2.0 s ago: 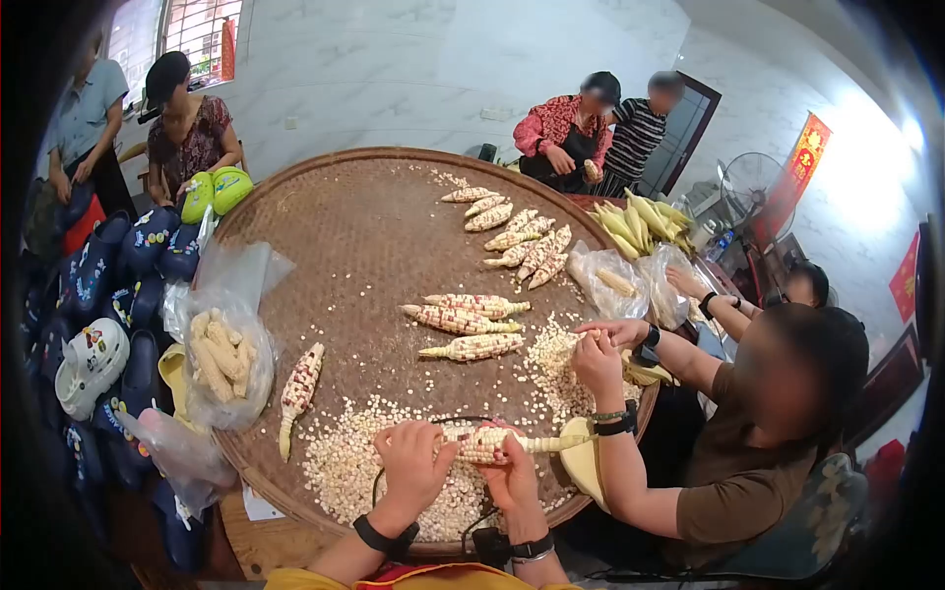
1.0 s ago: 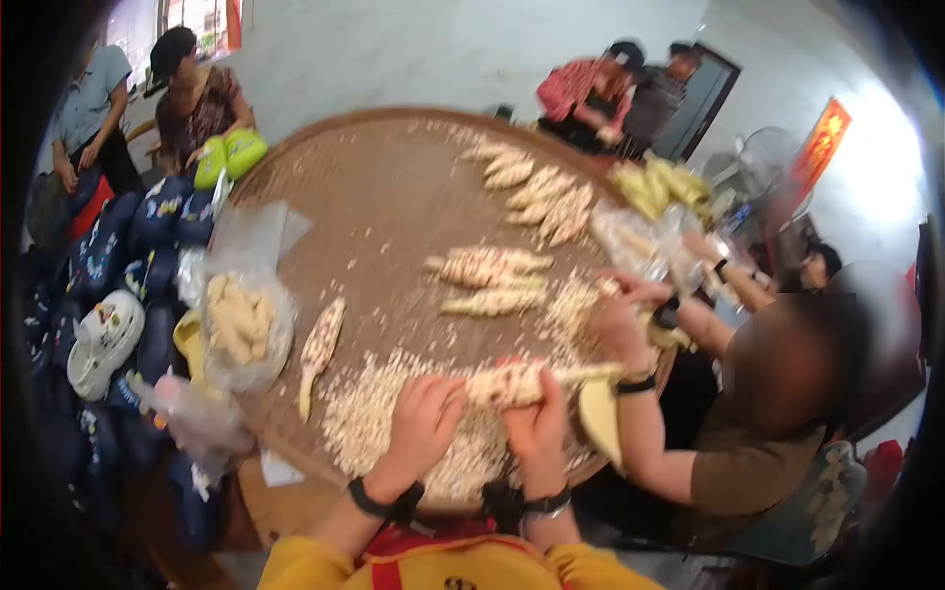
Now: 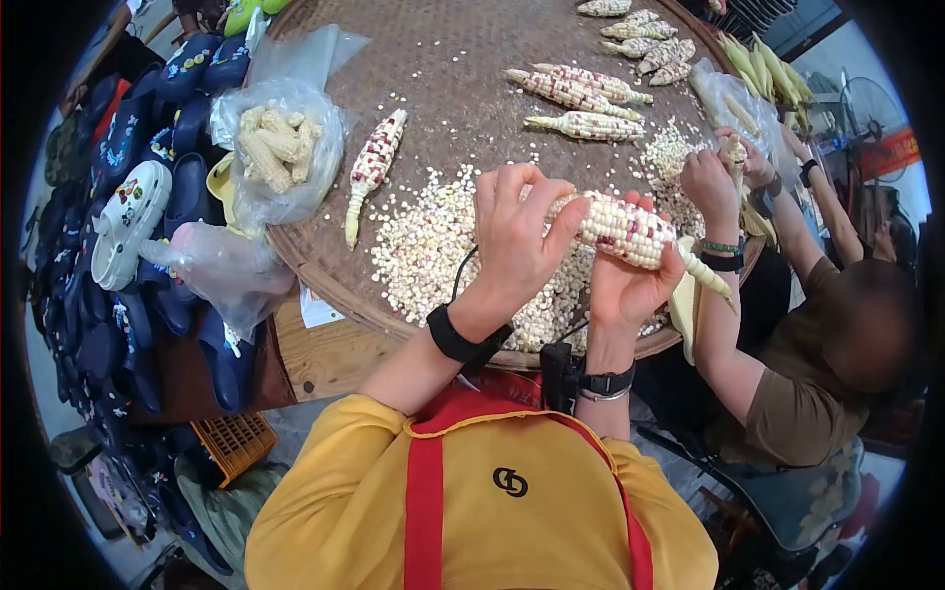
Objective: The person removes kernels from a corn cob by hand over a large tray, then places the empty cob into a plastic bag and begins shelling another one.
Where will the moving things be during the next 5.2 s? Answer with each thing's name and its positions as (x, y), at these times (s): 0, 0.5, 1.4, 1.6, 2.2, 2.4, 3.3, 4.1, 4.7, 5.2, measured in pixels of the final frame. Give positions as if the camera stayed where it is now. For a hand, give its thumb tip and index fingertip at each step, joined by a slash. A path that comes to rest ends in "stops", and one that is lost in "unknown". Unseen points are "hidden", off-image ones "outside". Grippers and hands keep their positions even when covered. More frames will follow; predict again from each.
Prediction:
white and purple corn cob: (608, 226) (599, 221) (596, 224) (600, 227) (605, 220) (593, 214) (574, 209) (575, 214) (573, 217) (575, 227)
left hand: (572, 204)/(564, 188) (557, 216)/(558, 197) (574, 213)/(557, 187) (570, 209)/(562, 191) (545, 209)/(545, 176) (526, 186)/(526, 167) (550, 192)/(533, 162) (558, 206)/(537, 171) (556, 212)/(531, 165) (555, 206)/(516, 177)
right hand: (672, 246)/(667, 215) (679, 235)/(632, 201) (671, 244)/(650, 209) (665, 243)/(648, 210) (686, 238)/(654, 208) (685, 239)/(637, 201) (632, 241)/(607, 209) (647, 240)/(632, 214) (652, 241)/(633, 212) (632, 254)/(626, 212)

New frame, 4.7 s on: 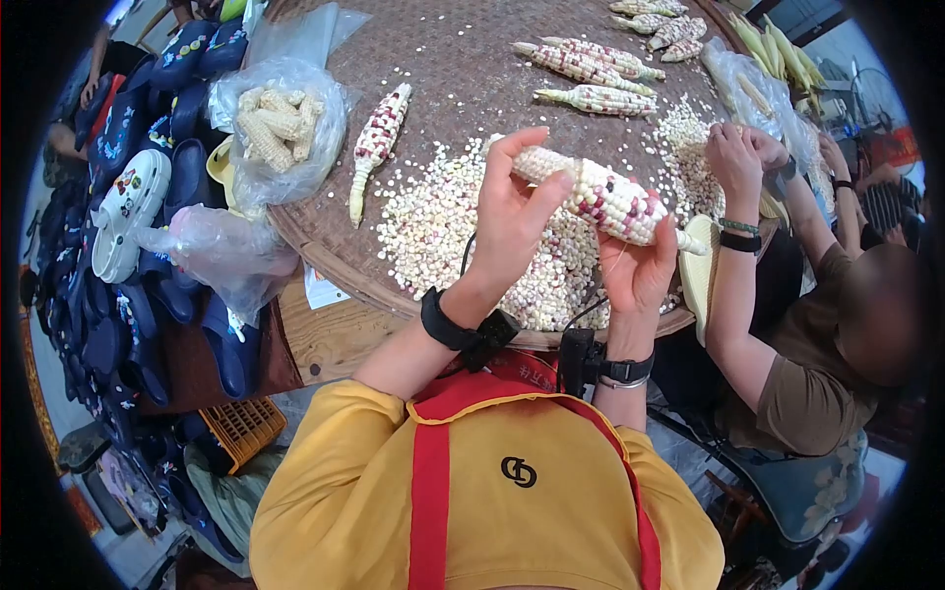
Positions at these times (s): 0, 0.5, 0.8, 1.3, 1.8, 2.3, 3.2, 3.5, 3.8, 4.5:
white and purple corn cob: (591, 190) (592, 200) (590, 202) (581, 199) (574, 196) (578, 192) (609, 174) (692, 178) (722, 189) hidden
left hand: (573, 184)/(546, 135) (572, 178)/(530, 147) (568, 178)/(530, 150) (543, 168)/(520, 148) (548, 168)/(512, 137) (545, 175)/(521, 141) (527, 158)/(511, 123) (510, 250)/(510, 216) (508, 233)/(534, 200) (641, 454)/(672, 458)
right hand: (672, 218)/(651, 188) (652, 230)/(645, 187) (647, 231)/(643, 189) (643, 229)/(640, 189) (634, 212)/(614, 188) (642, 211)/(621, 186) (671, 203)/(649, 180) (754, 221)/(727, 180) (783, 242)/(754, 195) (862, 489)/(883, 427)

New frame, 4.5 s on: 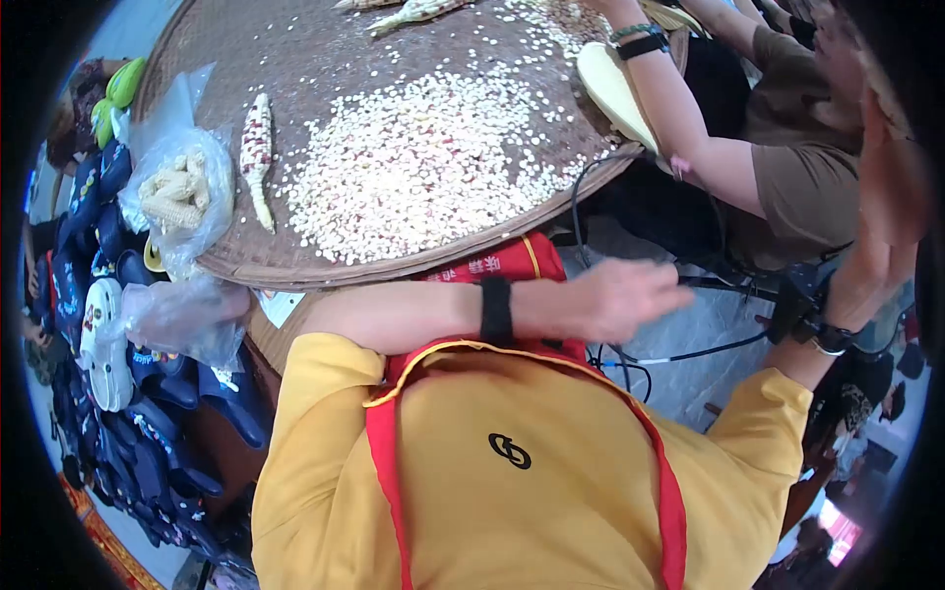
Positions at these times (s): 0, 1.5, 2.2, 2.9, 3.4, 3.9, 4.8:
white and purple corn cob: hidden hidden hidden hidden hidden outside (421, 81)
left hand: (646, 307)/(684, 296) (544, 299)/(548, 280) unknown

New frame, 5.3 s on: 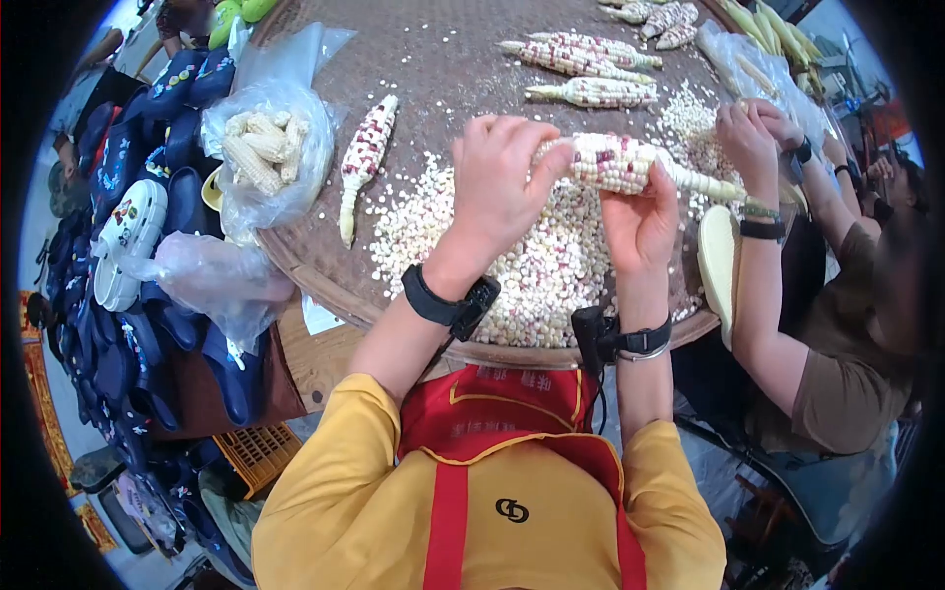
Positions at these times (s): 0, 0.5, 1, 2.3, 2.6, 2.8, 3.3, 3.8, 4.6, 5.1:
white and purple corn cob: (596, 159) (589, 158) (562, 158) (551, 156) (544, 154) (544, 155) (556, 155) stops
left hand: (565, 156)/(551, 136) (564, 156)/(550, 135) (517, 144)/(522, 131) (535, 157)/(510, 127) (519, 149)/(506, 135) (514, 146)/(503, 133) (527, 149)/(515, 132) (512, 143)/(512, 126) (524, 156)/(519, 130) (533, 155)/(514, 129)
right hand: (658, 165)/(644, 145) (653, 164)/(622, 136) (621, 175)/(594, 144) (600, 208)/(606, 147) (589, 195)/(585, 150) (589, 194)/(581, 150) (597, 194)/(598, 148) (618, 185)/(592, 154) (638, 175)/(597, 150) (600, 187)/(584, 151)

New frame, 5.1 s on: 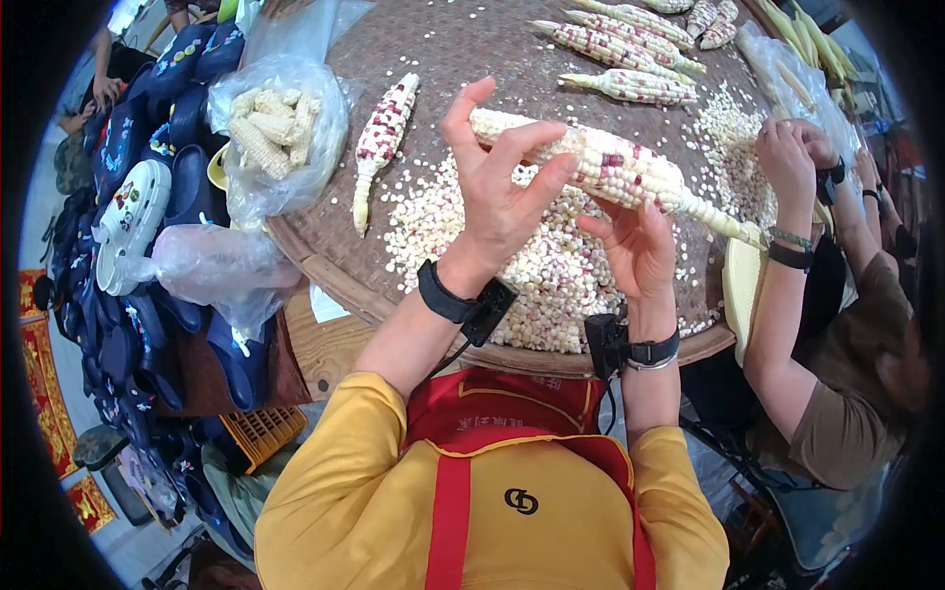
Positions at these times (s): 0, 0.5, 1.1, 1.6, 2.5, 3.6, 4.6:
left hand: (573, 163)/(553, 131) (550, 151)/(551, 138) (559, 159)/(554, 139) (586, 178)/(568, 130) (593, 190)/(576, 144) (570, 161)/(537, 118) (578, 171)/(542, 133)
right hand: (641, 203)/(625, 158) (645, 192)/(621, 162) (638, 214)/(628, 165) (683, 210)/(657, 157) (694, 203)/(644, 162) (668, 201)/(623, 163) (647, 238)/(653, 166)

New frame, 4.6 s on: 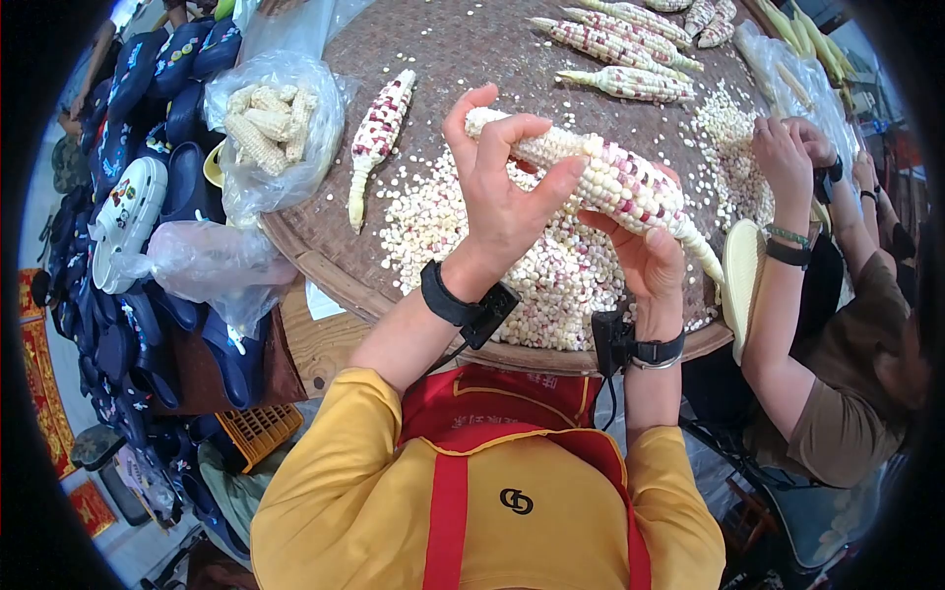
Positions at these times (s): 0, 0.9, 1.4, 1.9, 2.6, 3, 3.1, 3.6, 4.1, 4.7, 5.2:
left hand: (575, 165)/(539, 128) (569, 155)/(546, 126) (563, 154)/(549, 130) (570, 153)/(553, 130) (554, 155)/(551, 133) (579, 165)/(554, 130) (576, 163)/(552, 131) (569, 159)/(551, 131) (566, 164)/(552, 138) (571, 161)/(554, 138) (562, 157)/(557, 138)
right hand: (644, 233)/(651, 162) (623, 236)/(660, 160) (655, 216)/(652, 162) (636, 231)/(658, 164) (665, 226)/(664, 165) (653, 236)/(665, 171) (654, 232)/(663, 170) (638, 247)/(659, 174) (657, 243)/(663, 178) (646, 243)/(661, 170) (646, 245)/(664, 171)

